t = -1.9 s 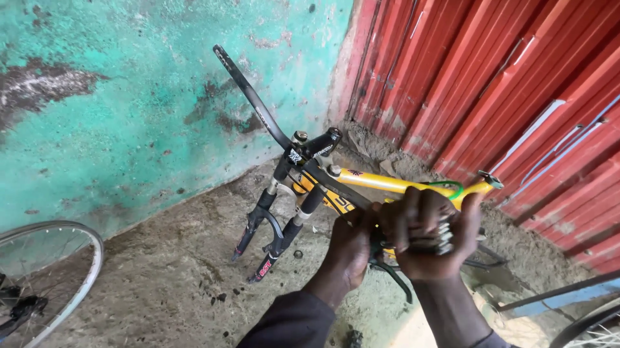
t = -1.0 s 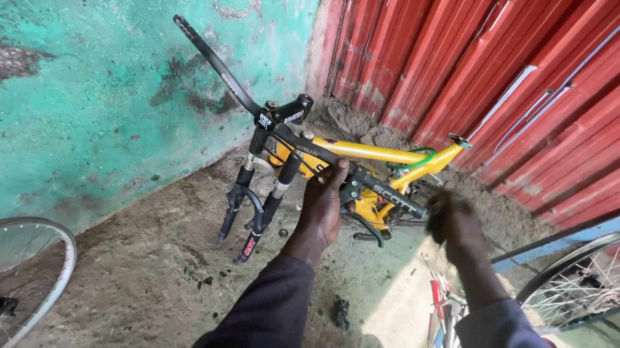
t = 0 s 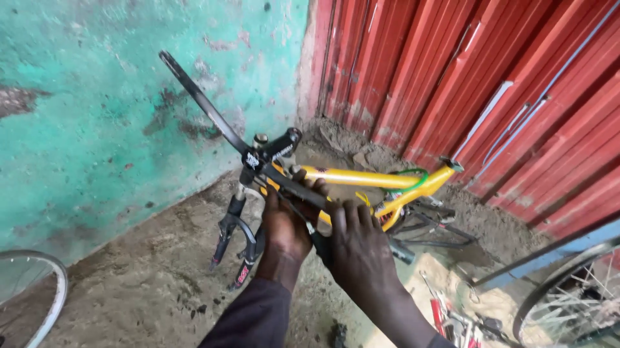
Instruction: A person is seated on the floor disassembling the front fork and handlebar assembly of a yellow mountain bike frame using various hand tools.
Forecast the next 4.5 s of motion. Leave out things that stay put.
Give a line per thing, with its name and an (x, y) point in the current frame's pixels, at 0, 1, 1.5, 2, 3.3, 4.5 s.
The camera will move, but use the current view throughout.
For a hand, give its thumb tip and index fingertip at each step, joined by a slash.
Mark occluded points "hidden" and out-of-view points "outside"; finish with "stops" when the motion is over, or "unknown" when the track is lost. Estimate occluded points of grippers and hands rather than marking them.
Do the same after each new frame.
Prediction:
yellow bike frame with fork and handlebar: (325, 184) (325, 186) (319, 180) (318, 182) (315, 179) (323, 196)
black brake lever with cable: (321, 244) (385, 242) (373, 228) (352, 256) (328, 258) (356, 265)
left hand: (267, 186)/(304, 175) (268, 171)/(285, 178) (275, 190)/(312, 193) (272, 182)/(306, 194) (288, 177)/(252, 162) (283, 174)/(287, 176)
right hand: (323, 235)/(334, 207) (382, 263)/(359, 259) (365, 241)/(347, 248) (363, 284)/(341, 243) (323, 249)/(339, 239) (353, 277)/(349, 242)

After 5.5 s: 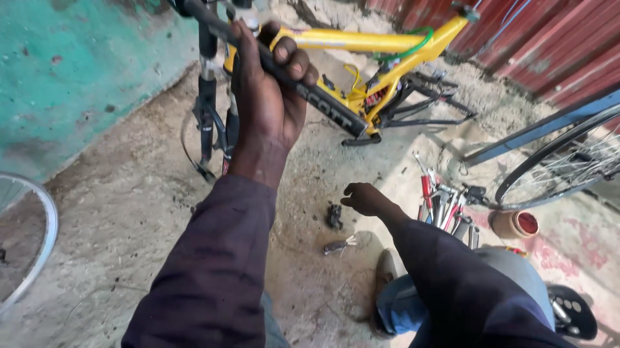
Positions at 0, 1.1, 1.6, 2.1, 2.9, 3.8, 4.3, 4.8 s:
yellow bike frame with fork and handlebar: (325, 72) (416, 57) (401, 70) (371, 46) (278, 52) (292, 53) (312, 63) (304, 93)
left hand: (232, 31)/(273, 28) (364, 58)/(367, 61) (359, 76)/(374, 75) (293, 37)/(316, 56) (287, 67)/(325, 79) (278, 71)/(301, 79) (213, 72)/(235, 73) (503, 183)/(495, 185)
right hand: (344, 202)/(348, 195) (436, 190)/(433, 192) (444, 187)/(442, 184) (430, 76)/(397, 61) (341, 50)/(329, 10) (235, 145)/(220, 101) (211, 152)/(211, 79) (524, 209)/(521, 181)

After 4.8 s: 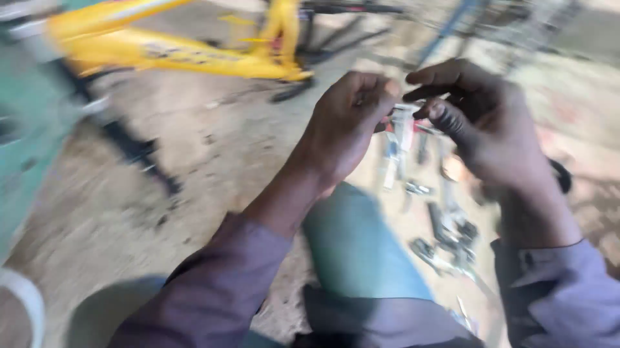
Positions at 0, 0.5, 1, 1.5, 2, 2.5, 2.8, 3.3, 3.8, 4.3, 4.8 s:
black trigger gear shifter: hidden hidden (464, 241) (474, 219) (486, 216) (488, 199) (498, 157) (265, 144) (210, 153) (216, 156) (238, 142)
black rear derailleur: hidden hidden hidden (468, 247) (436, 261) (464, 255) (495, 203) (339, 66) (273, 117) (249, 124) (218, 182)
left hand: (391, 93)/(395, 96) (528, 227)/(513, 235) (467, 229)/(458, 227) (463, 225)/(468, 213) (478, 220)/(479, 215) (484, 200)/(485, 194) (505, 168)/(510, 142) (197, 107)/(255, 112) (150, 134)/(193, 120) (156, 128)/(192, 113) (194, 125)/(221, 138)
right hand: (424, 112)/(416, 80) (516, 235)/(515, 236) (458, 248)/(463, 249) (479, 222)/(493, 214) (440, 272)/(447, 263) (466, 250)/(473, 251) (494, 206)/(504, 201) (395, 6)/(343, 27) (306, 50)/(269, 81) (230, 145)/(244, 111) (242, 142)/(216, 95)

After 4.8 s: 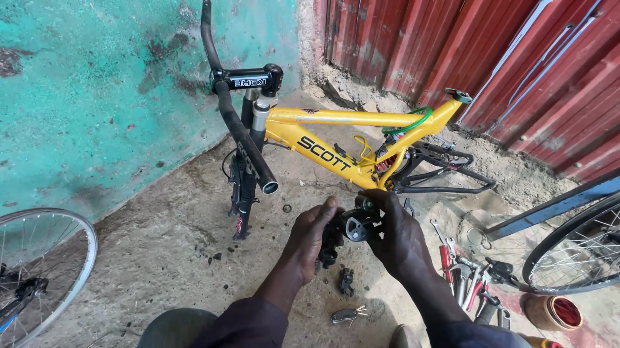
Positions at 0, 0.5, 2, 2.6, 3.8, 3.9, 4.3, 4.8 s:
black trigger gear shifter: (358, 225) (358, 226) outside (548, 278) (335, 236) (336, 235) (332, 236) (328, 210)
black rear derailleur: (329, 246) (329, 258) outside outside hidden hidden hidden hidden
black trigger gear shifter: outside outside outside outside (363, 195) (366, 194) (358, 197) (365, 186)
left hand: (334, 198)/(342, 214) (340, 214)/(350, 217) outside (560, 272)/(563, 284) (353, 193)/(354, 190) (352, 196)/(358, 196) (346, 195)/(352, 192) (307, 194)/(311, 190)
right hand: (362, 226)/(366, 189) (362, 239)/(351, 202) outside outside (372, 201)/(374, 191) (379, 201)/(379, 187) (368, 208)/(373, 195) (380, 199)/(371, 198)

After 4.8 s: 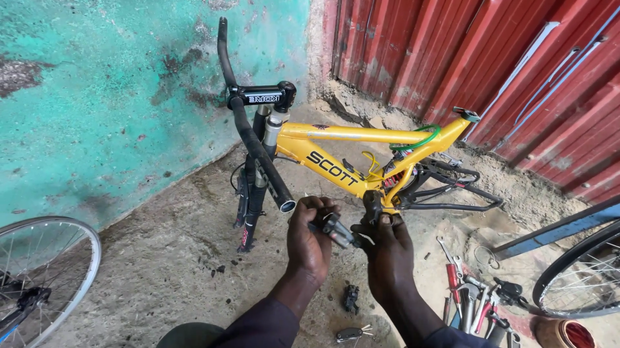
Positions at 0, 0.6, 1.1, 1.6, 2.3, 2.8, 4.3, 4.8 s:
black trigger gear shifter: (334, 229) (355, 220) (320, 231) (319, 231) (344, 239) (304, 250) (287, 231) (300, 223)
black trigger gear shifter: (372, 206) (375, 192) hidden hidden hidden hidden hidden hidden
left hand: (313, 213)/(317, 209) (354, 235)/(347, 204) (317, 227)/(327, 224) (313, 239)/(318, 223) (339, 260)/(331, 227) (299, 270)/(305, 244) (266, 261)/(261, 220) (281, 236)/(282, 201)
right hand: (387, 219)/(377, 218) (387, 203)/(377, 205) unknown

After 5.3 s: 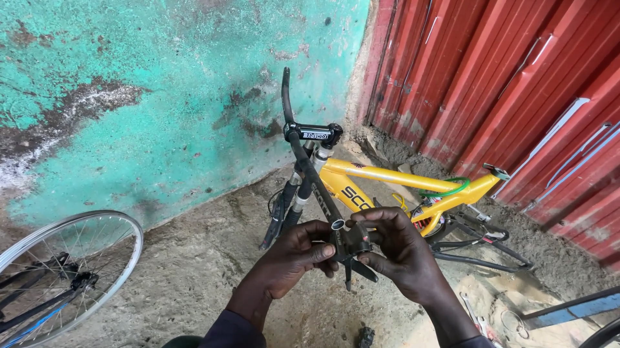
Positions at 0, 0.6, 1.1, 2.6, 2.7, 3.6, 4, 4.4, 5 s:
yellow bike frame with fork and handlebar: (363, 193) (363, 193) (363, 193) (375, 211) (374, 212) (357, 194) (357, 192) (351, 192) (352, 193)
black trigger gear shifter: (352, 249) (337, 245) (339, 243) (330, 227) (325, 217) (324, 203) (311, 189) (302, 183) (309, 196)
left hand: (329, 250)/(337, 236) (330, 256)/(332, 237) (332, 250)/(334, 241) (345, 222)/(330, 213) (333, 214)/(323, 201) (333, 199)/(330, 189) (314, 184)/(318, 174) (311, 178)/(312, 175) (304, 182)/(317, 180)
right hand: (361, 263)/(366, 218) (346, 254)/(352, 216) (349, 247)/(344, 217) (333, 182)/(318, 174) (317, 178)/(321, 188) (352, 227)/(374, 228) (347, 226)/(362, 233) (346, 228)/(360, 237) (345, 233)/(354, 235)

